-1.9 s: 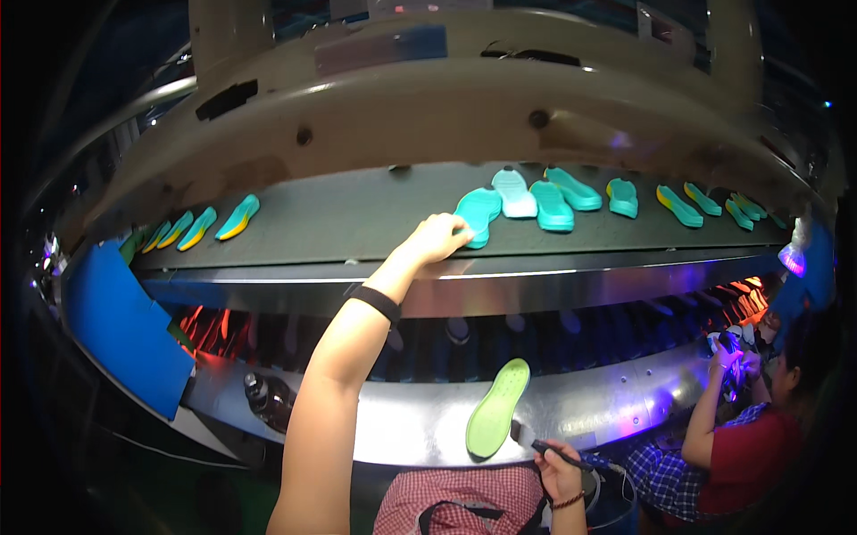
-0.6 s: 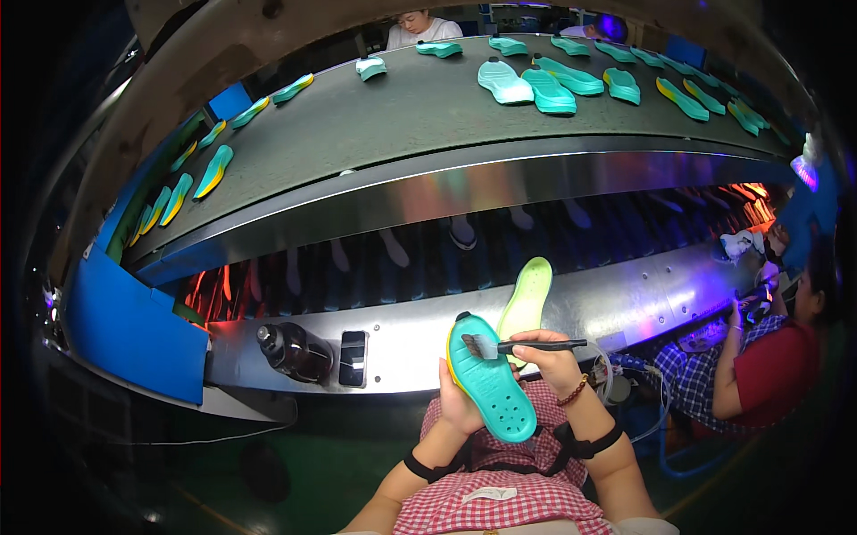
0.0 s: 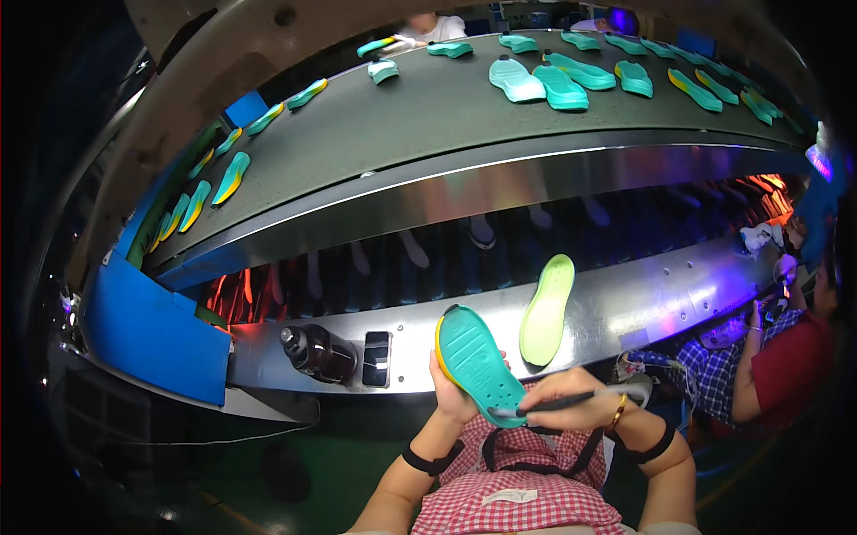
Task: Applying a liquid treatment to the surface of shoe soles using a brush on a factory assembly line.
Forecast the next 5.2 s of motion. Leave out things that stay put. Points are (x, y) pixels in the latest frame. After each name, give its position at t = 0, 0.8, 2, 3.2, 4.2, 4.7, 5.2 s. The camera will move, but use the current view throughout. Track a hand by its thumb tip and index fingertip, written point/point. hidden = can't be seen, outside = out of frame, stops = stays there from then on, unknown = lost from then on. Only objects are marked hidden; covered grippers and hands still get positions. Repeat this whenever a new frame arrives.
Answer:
teal shoe sole with yellow edge: (479, 366) (488, 368) (500, 333) (505, 372) (481, 370) (461, 350) (485, 315)
black-handled brush with hose: (546, 405) (543, 374) (554, 419) (585, 420) (539, 441) (555, 404) (547, 395)
left hand: (434, 352)/(486, 338) (424, 350)/(486, 331) (453, 369)/(496, 343) (437, 356)/(488, 353) (415, 351)/(489, 333) (393, 346)/(453, 311) (431, 354)/(482, 315)
right hand: (535, 412)/(525, 401) (530, 399)/(523, 385) (546, 430)/(536, 416) (575, 434)/(563, 424) (522, 438)/(517, 425) (547, 423)/(538, 409) (545, 406)/(537, 393)

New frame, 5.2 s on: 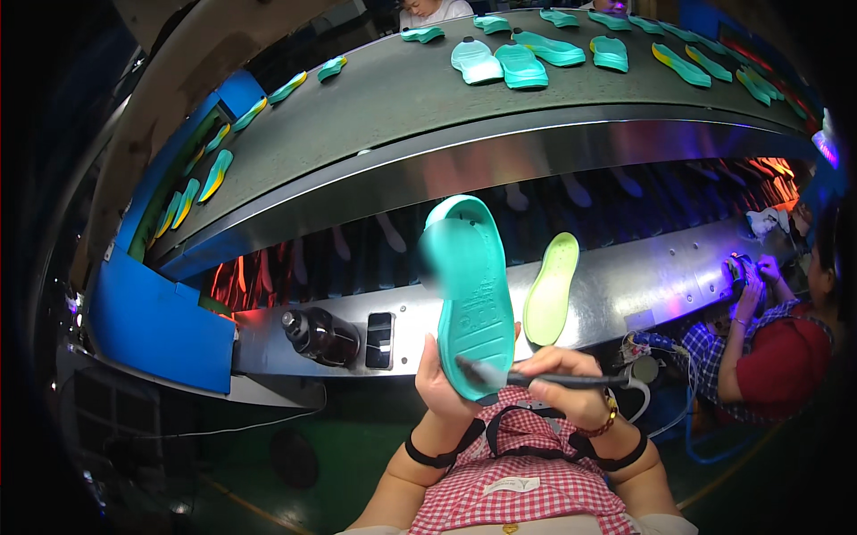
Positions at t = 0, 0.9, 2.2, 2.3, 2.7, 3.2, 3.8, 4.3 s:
teal shoe sole with yellow edge: (471, 297) (520, 304) (523, 330) (520, 328) (507, 322) (490, 323) (280, 127) (280, 127)
pale mint shoe sole: (475, 62) (475, 62) (475, 62) (475, 62) (475, 62) (475, 62) (475, 62) (429, 50)
black-handled brush with hose: (538, 380) (554, 389) (549, 358) (548, 358) (557, 337) (545, 357) (627, 345) (619, 353)
left hand: (419, 336)/(472, 296) (452, 314)/(501, 304) (480, 332)/(512, 330) (477, 331)/(508, 327) (475, 327)/(502, 318) (467, 328)/(486, 315) (356, 118)/(363, 110) (472, 96)/(457, 80)
right hand: (536, 392)/(528, 378) (544, 411)/(525, 401) (542, 370)/(528, 358) (539, 367)/(527, 354) (549, 341)/(542, 327) (554, 358)/(544, 346) (638, 346)/(631, 334) (608, 357)/(604, 344)

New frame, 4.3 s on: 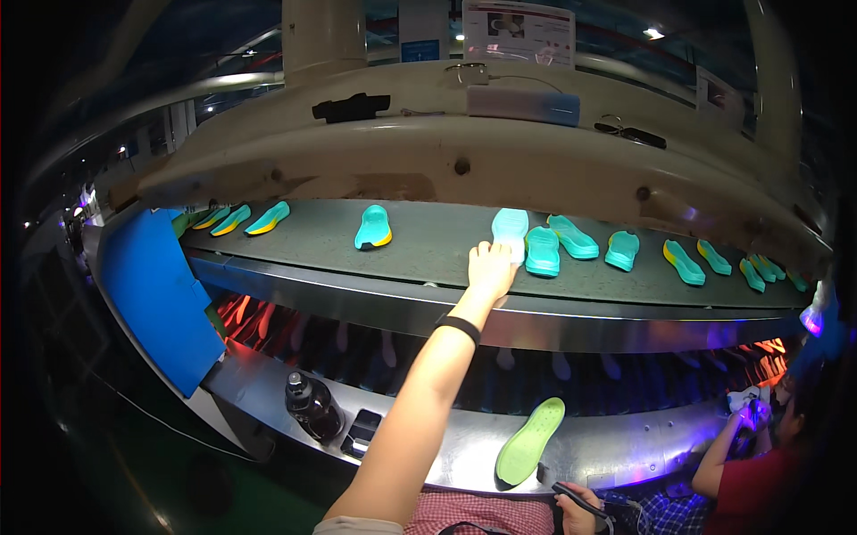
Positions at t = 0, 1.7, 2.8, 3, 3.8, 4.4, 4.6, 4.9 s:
pale mint shoe sole: (509, 234) (480, 455) (484, 457) (475, 445) (475, 437) (522, 457) (522, 472) (515, 483)
black-handled brush with hose: (573, 496) (521, 505) (535, 466) (537, 489) (542, 501) (525, 512) (541, 510) (547, 508)
left hand: (516, 266)/(509, 248) (438, 435)/(488, 440) (454, 437)/(498, 435) (426, 426)/(493, 431) (401, 420)/(476, 417) (475, 460)/(504, 460) (480, 470)/(507, 472) (481, 476)/(502, 479)
right hand: (562, 498)/(562, 487) (511, 506)/(505, 494) (523, 481)/(520, 469) (522, 493)/(519, 480) (530, 509)/(525, 495) (515, 521)/(507, 509) (527, 527)/(515, 517) (539, 523)/(527, 513)

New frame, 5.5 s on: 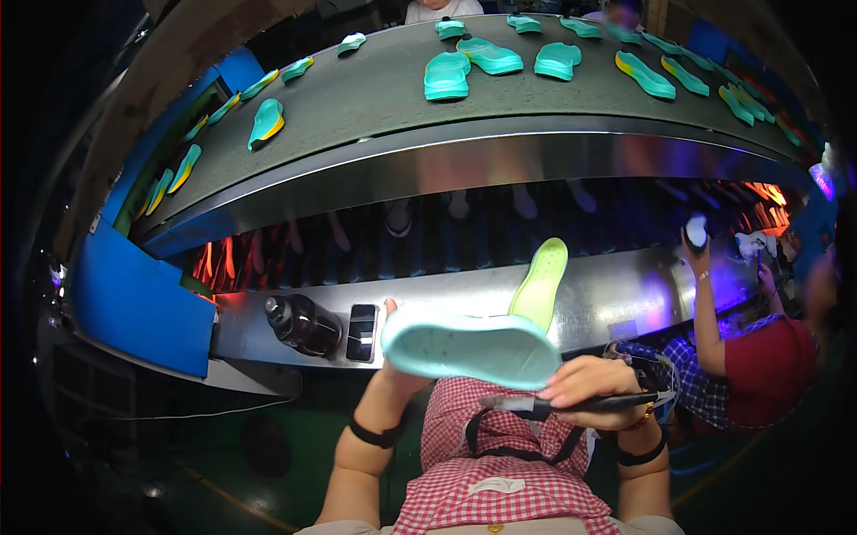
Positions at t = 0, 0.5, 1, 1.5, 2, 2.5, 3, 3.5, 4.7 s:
pale mint shoe sole: (470, 352) (502, 364) (480, 352) (462, 346) (453, 334) (471, 301) (464, 291) (482, 289) (532, 362)
black-handled brush with hose: (569, 404) (552, 354) (525, 377) (527, 382) (555, 371) (544, 365) (546, 386) (553, 391) (580, 401)
left hand: (397, 310)/(462, 307) (458, 326)/(509, 326) (419, 327)/(480, 318) (389, 324)/(465, 308) (372, 324)/(445, 291) (421, 332)/(468, 293) (417, 321)/(469, 286) (422, 317)/(472, 286) (504, 346)/(523, 352)
right hand: (559, 411)/(553, 394) (542, 360)/(535, 348) (516, 383)/(513, 370) (514, 396)/(507, 381) (541, 399)/(532, 382) (543, 375)/(535, 360) (531, 396)/(528, 379) (537, 403)/(528, 389) (582, 403)/(557, 406)

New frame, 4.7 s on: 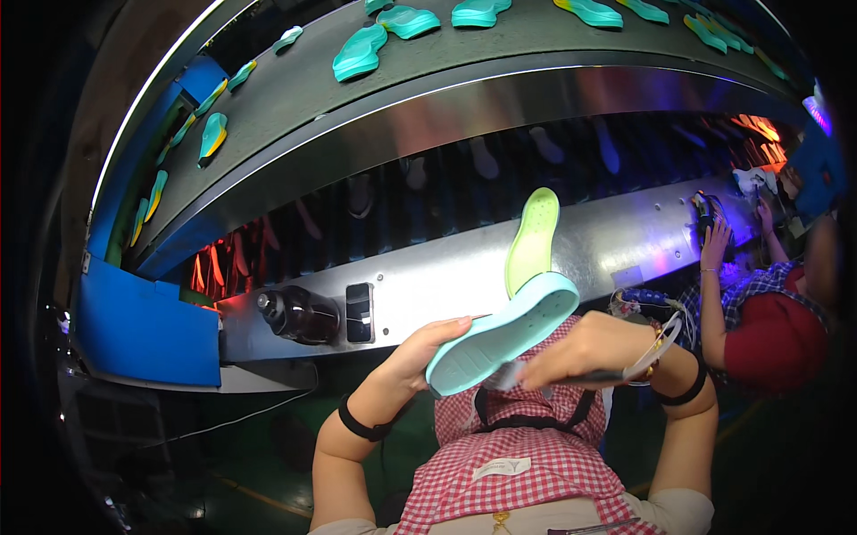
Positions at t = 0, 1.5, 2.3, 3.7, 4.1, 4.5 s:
pale mint shoe sole: (501, 334) (494, 297) (248, 92) stops
teal shoe sole with yellow edge: (589, 11) (589, 11) (589, 11) (445, 80) (492, 304) (514, 326)
black-handled brush with hose: (556, 374) (549, 271) (612, 311) (615, 287) (605, 285) (546, 286)
left hand: (471, 319)/(497, 321) (453, 305)/(483, 299) (298, 86)/(294, 97) (404, 136)/(397, 123) (464, 291)/(499, 290) (454, 298)/(511, 286)
right hand: (559, 376)/(531, 381) (536, 280)/(533, 267) (627, 310)/(618, 301) (612, 291)/(614, 277) (601, 292)/(600, 279) (532, 295)/(526, 284)

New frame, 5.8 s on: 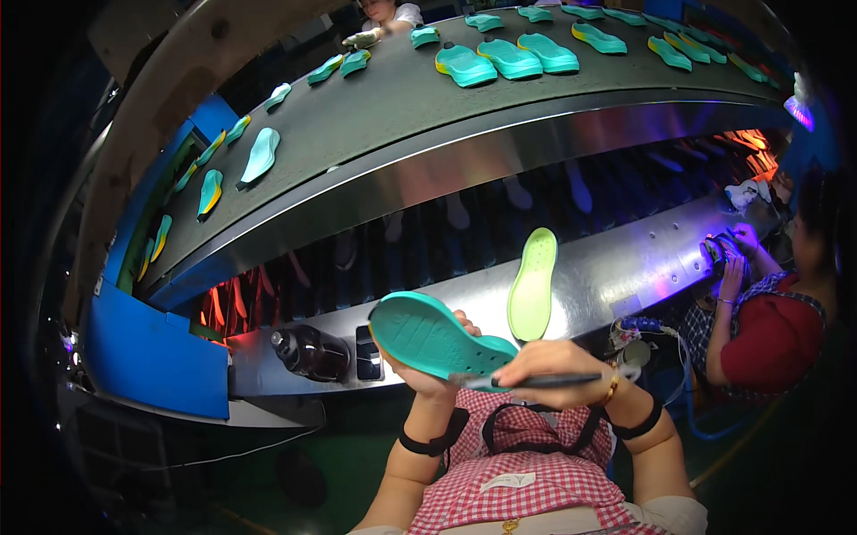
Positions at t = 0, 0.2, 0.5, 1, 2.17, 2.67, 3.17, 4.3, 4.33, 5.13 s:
teal shoe sole with yellow edge: (439, 340) (426, 340) (428, 339) (454, 299) (496, 358) (464, 352) (449, 350) (453, 296) (450, 295) (503, 309)
black-handled brush with hose: (529, 381) (549, 366) (549, 362) (533, 352) (567, 370) (539, 356) (533, 386) (526, 368) (522, 372) (535, 379)
left hand: (374, 340)/(439, 311) (358, 345)/(419, 306) (349, 344)/(416, 302) (396, 341)/(456, 305) (451, 361)/(484, 355) (400, 325)/(477, 307) (382, 336)/(451, 309) (412, 329)/(443, 290) (412, 328)/(443, 289) (447, 320)/(481, 300)
right hand: (520, 394)/(511, 382) (532, 385)/(522, 371) (535, 387)/(525, 372) (534, 362)/(525, 349) (560, 388)/(543, 378) (531, 370)/(523, 354) (519, 399)/(511, 385) (511, 387)/(505, 372) (510, 382)/(505, 369) (528, 392)/(510, 384)

